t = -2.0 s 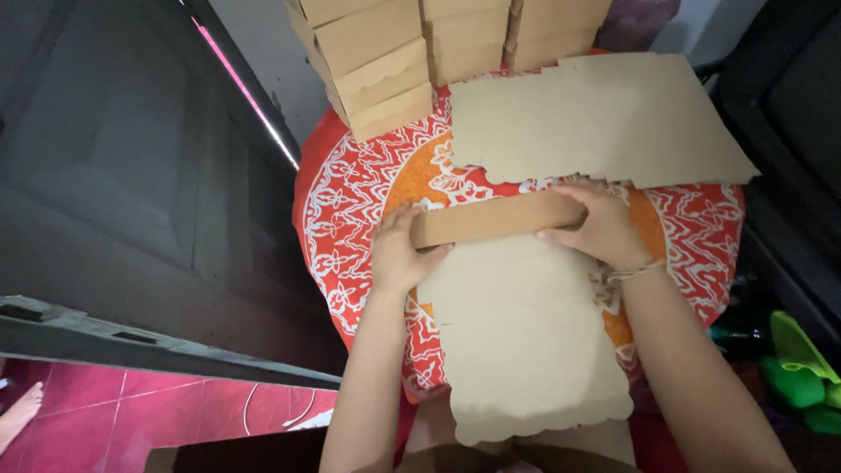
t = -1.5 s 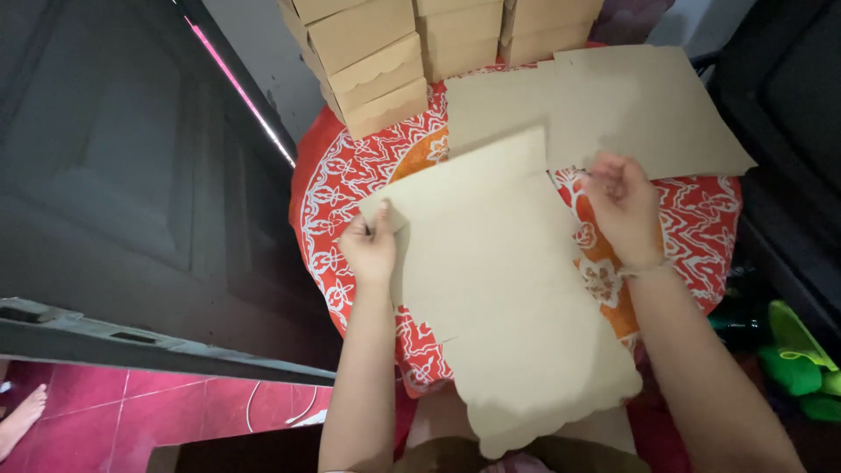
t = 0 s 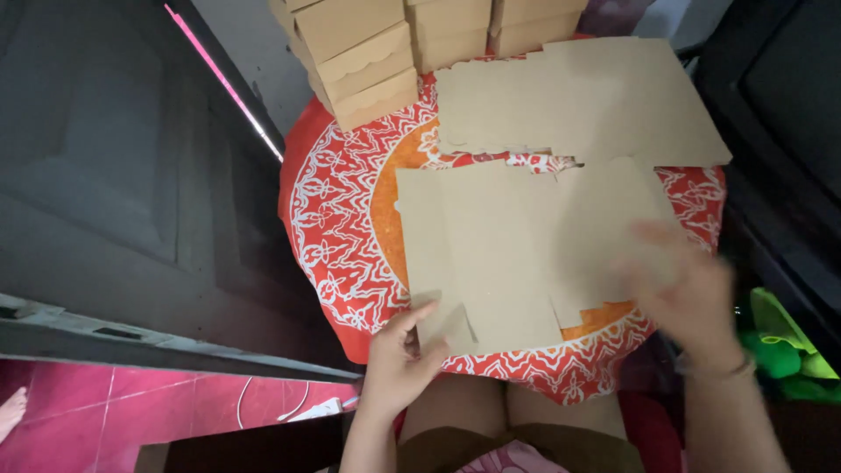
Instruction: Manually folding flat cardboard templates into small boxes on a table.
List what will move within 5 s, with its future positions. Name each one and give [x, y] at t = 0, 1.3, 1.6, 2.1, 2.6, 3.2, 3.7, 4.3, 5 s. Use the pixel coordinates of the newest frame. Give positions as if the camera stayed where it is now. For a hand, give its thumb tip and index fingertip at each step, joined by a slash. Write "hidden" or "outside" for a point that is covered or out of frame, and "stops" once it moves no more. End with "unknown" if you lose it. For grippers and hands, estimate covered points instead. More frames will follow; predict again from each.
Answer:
left hand: [447, 342]/[439, 304] [433, 295]/[435, 288] [454, 338]/[443, 288] [456, 339]/[434, 291] [454, 350]/[443, 308] [458, 353]/[428, 304] [446, 345]/[407, 304] [444, 337]/[421, 305] [452, 342]/[425, 302]
right hand: [624, 269]/[636, 230] [470, 310]/[447, 298] [464, 332]/[449, 300] stops

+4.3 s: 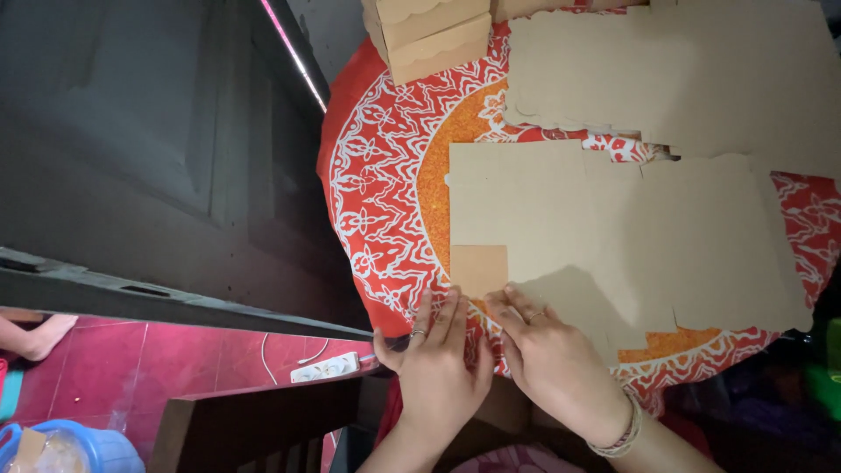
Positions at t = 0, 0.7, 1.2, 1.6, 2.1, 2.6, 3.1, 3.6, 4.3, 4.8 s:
flat cardboard box template: [618, 243] [621, 246] [614, 247] [613, 245] [623, 250] [631, 264] [627, 258] stops
left hand: [485, 340]/[464, 300] [492, 346]/[468, 298] [491, 345]/[480, 293] [490, 341]/[476, 292] [492, 344]/[467, 293] [487, 259]/[459, 228] [466, 190]/[435, 145] [482, 299]/[476, 272] [493, 325]/[456, 259] [500, 189]/[453, 140]
right hand: [500, 338]/[487, 299] [501, 339]/[491, 298] [503, 339]/[498, 295] [504, 335]/[503, 292] [499, 336]/[500, 293] [521, 285]/[508, 262] [501, 196]/[515, 127] [507, 189]/[507, 145] [515, 185]/[512, 147] [501, 194]/[499, 151]

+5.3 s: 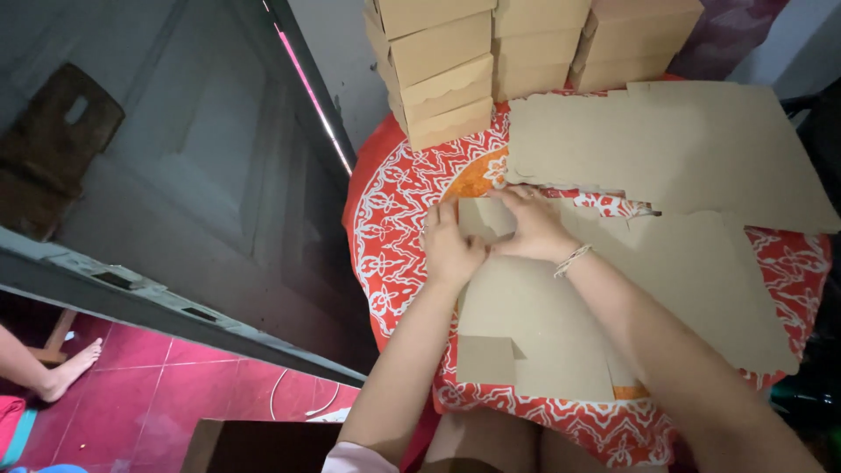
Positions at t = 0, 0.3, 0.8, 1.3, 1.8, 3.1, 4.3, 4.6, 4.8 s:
left hand: [473, 241]/[454, 197] [448, 216]/[444, 187] [462, 226]/[472, 227] [484, 282]/[474, 257] [478, 291]/[465, 249] [484, 291]/[465, 249] [479, 302]/[454, 247] [484, 294]/[441, 250] [474, 298]/[435, 246]
right hand: [488, 254]/[488, 192] [486, 257]/[484, 193] [491, 267]/[497, 232] [493, 296]/[480, 269] [498, 274]/[480, 253] [501, 278]/[489, 255] [486, 280]/[479, 251] [490, 282]/[486, 254] [496, 287]/[477, 241]

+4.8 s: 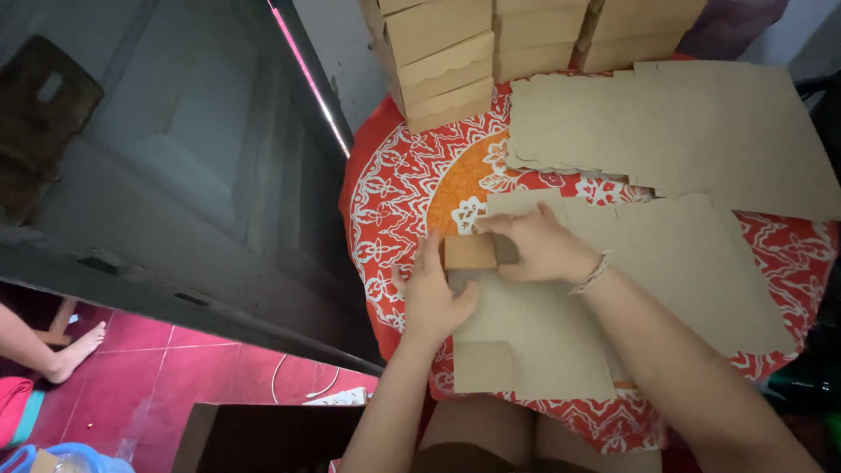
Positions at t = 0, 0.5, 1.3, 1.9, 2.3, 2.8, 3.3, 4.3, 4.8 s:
left hand: [473, 284]/[434, 231] [483, 360]/[449, 331] [547, 401]/[553, 345] [523, 338]/[514, 313] [525, 329]/[508, 307] [531, 385]/[525, 332] [536, 383]/[532, 321] [538, 392]/[532, 325] [540, 392]/[509, 336]
right hand: [495, 273]/[477, 226] [484, 226]/[480, 203] [511, 228]/[517, 183] [528, 281]/[524, 283] [539, 329]/[555, 276] [541, 376]/[535, 331] [548, 375]/[540, 334] [551, 378]/[539, 337] [547, 403]/[543, 343]

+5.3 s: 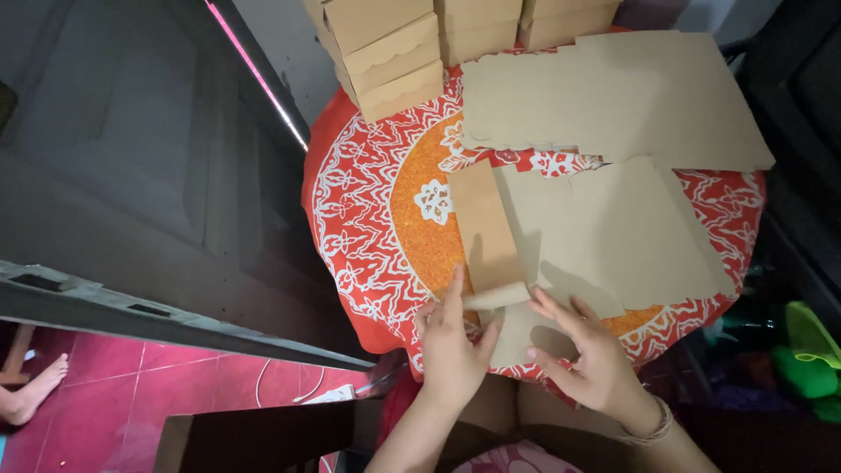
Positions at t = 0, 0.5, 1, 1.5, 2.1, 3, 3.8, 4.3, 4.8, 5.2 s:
left hand: [498, 320]/[462, 271] [512, 335]/[501, 300] [501, 259]/[446, 179] [482, 234]/[437, 161] [488, 233]/[447, 172] [484, 228]/[454, 164] [495, 244]/[482, 228] [486, 244]/[469, 206] [484, 247]/[470, 203] [483, 243]/[453, 201]
right hand: [530, 352]/[536, 288] [539, 297]/[538, 242] [485, 209]/[488, 160] [479, 216]/[506, 148] [479, 219]/[505, 157] [484, 191]/[506, 146] [511, 211]/[493, 215] [491, 222]/[492, 219] [489, 232]/[495, 225] [488, 231]/[485, 218]

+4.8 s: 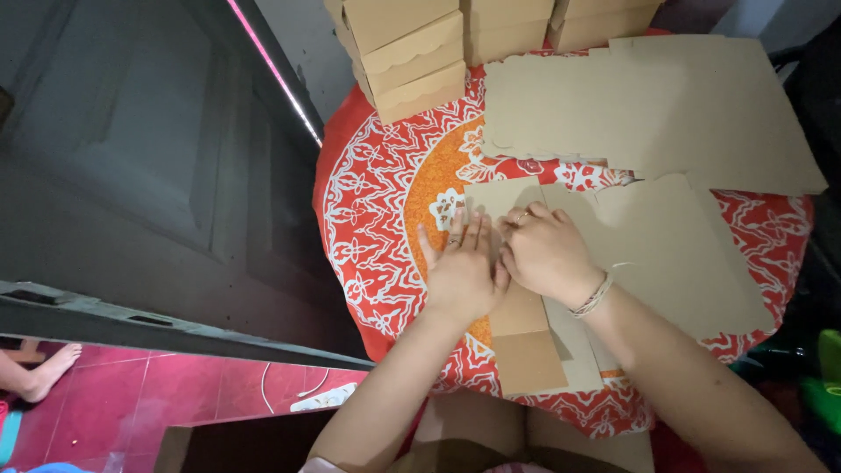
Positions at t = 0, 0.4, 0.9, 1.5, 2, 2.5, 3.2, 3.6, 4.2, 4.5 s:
flat cardboard box template: [614, 279] [615, 278] [613, 281] [614, 280] [614, 281] [595, 277] [594, 278] [592, 280] [586, 280] [584, 279]
left hand: [499, 267]/[486, 219] [498, 263]/[468, 215] [510, 264]/[469, 213] [480, 241]/[464, 242] [511, 258]/[475, 195] [451, 257]/[432, 202] [517, 235]/[486, 186] [486, 204]/[504, 215] [498, 253]/[492, 222] [506, 256]/[504, 224]
right hand: [505, 251]/[512, 243] [505, 251]/[501, 235] [532, 244]/[511, 219] [522, 214]/[508, 205] [506, 237]/[493, 211] [486, 272]/[467, 243] [527, 199]/[533, 169] [535, 210]/[529, 207] [523, 251]/[523, 225] [520, 261]/[519, 231]

